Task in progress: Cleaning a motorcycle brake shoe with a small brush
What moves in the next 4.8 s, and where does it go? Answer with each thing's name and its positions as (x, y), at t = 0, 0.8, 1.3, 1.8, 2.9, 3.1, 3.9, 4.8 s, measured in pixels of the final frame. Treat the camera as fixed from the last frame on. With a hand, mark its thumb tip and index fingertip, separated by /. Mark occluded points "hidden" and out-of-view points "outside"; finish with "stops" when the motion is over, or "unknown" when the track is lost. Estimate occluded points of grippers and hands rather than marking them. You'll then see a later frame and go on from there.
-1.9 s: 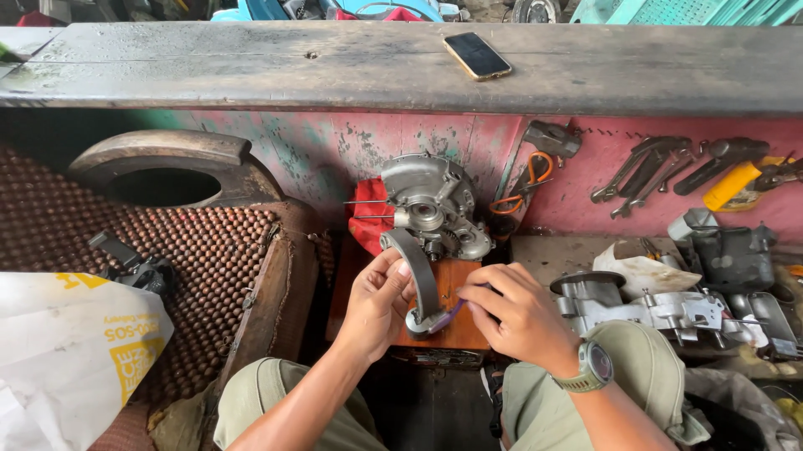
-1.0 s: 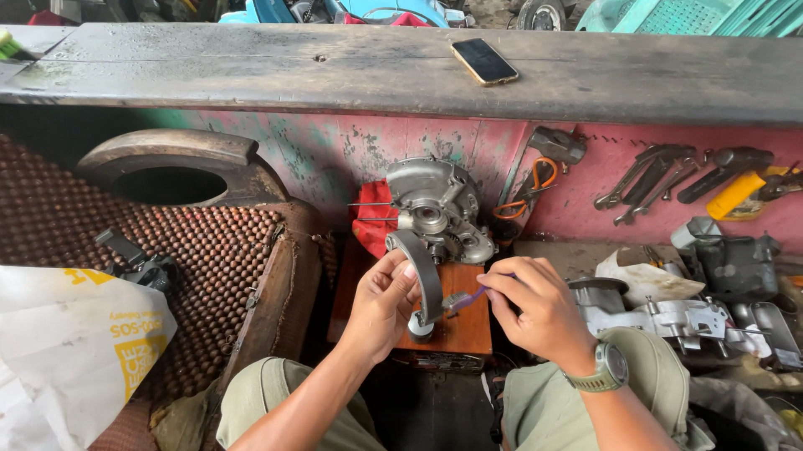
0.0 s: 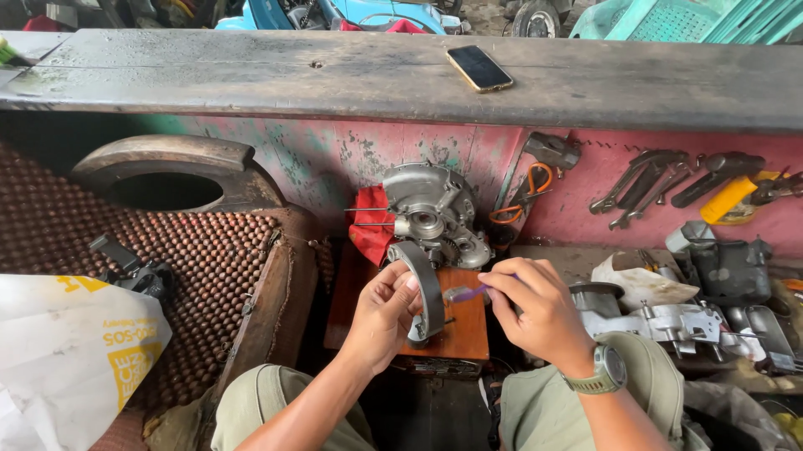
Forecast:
small purple toothbrush: (479, 289) (471, 285) (465, 296) (479, 280) (473, 292) (481, 277) (472, 291) (485, 273)
left hand: (416, 279)/(425, 269) (419, 281)/(430, 266) (423, 282)/(430, 259) (425, 287)/(431, 262) (431, 291)/(439, 270) (429, 292)/(436, 268) (432, 292)/(445, 271) (431, 289)/(435, 276)
right hand: (494, 285)/(483, 279) (488, 292)/(476, 274) (479, 298)/(464, 287) (498, 285)/(483, 272) (490, 289)/(472, 279) (498, 279)/(483, 268) (493, 289)/(471, 275) (505, 278)/(491, 265)

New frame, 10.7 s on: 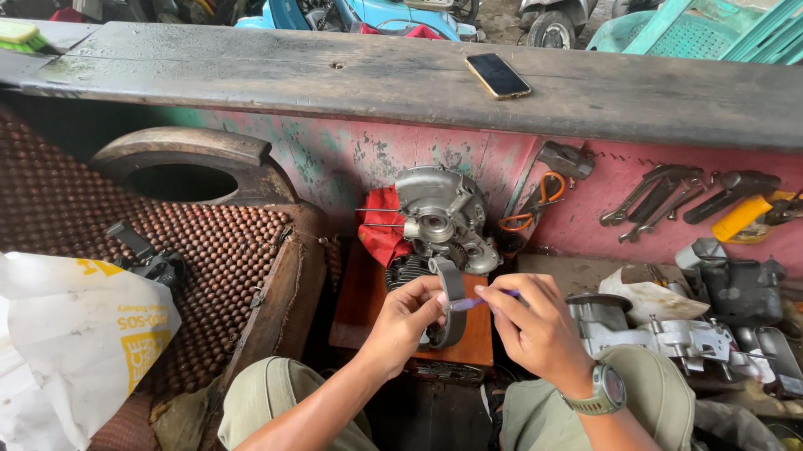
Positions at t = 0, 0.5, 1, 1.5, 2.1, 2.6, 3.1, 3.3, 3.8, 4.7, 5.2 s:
small purple toothbrush: (481, 299) (487, 291) (487, 295) (483, 300) (486, 295) (501, 285) (498, 285) (502, 279) (520, 271) (491, 265) (494, 259)
left hand: (448, 297)/(457, 290) (448, 300)/(456, 294) (451, 302)/(459, 295) (451, 303)/(459, 296) (453, 304)/(460, 295) (451, 300)/(456, 297) (460, 307)/(459, 312) (459, 306)/(458, 310) (463, 306)/(454, 302) (462, 306)/(456, 274) (460, 306)/(457, 273)
right hand: (499, 299)/(481, 289) (508, 292)/(489, 281) (505, 295)/(486, 283) (501, 301)/(484, 289) (504, 296)/(486, 284) (504, 289)/(497, 275) (510, 287)/(504, 281) (515, 280)/(508, 274) (537, 268)/(531, 260) (497, 261)/(481, 264) (504, 254)/(487, 254)

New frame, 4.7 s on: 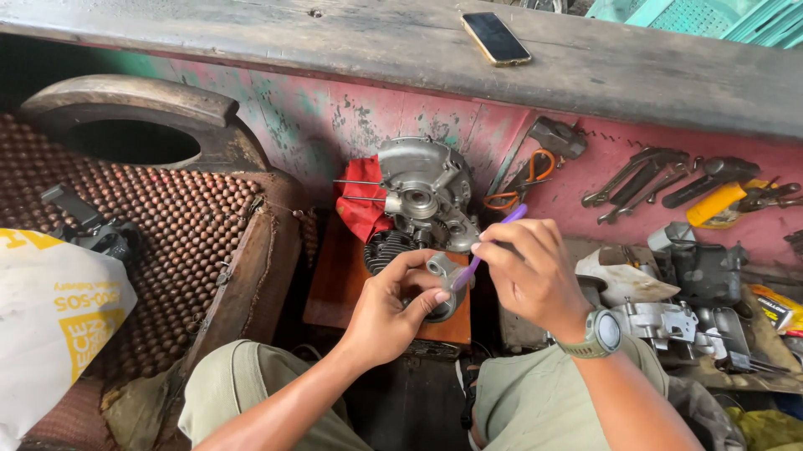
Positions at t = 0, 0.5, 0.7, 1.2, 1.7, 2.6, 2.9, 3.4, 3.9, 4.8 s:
right hand: (490, 246)/(472, 250) (497, 239)/(479, 239) (489, 248)/(468, 249) (499, 236)/(481, 236) (491, 245)/(472, 245) (497, 238)/(479, 239) (496, 239)/(479, 238) (495, 241)/(476, 241) stops

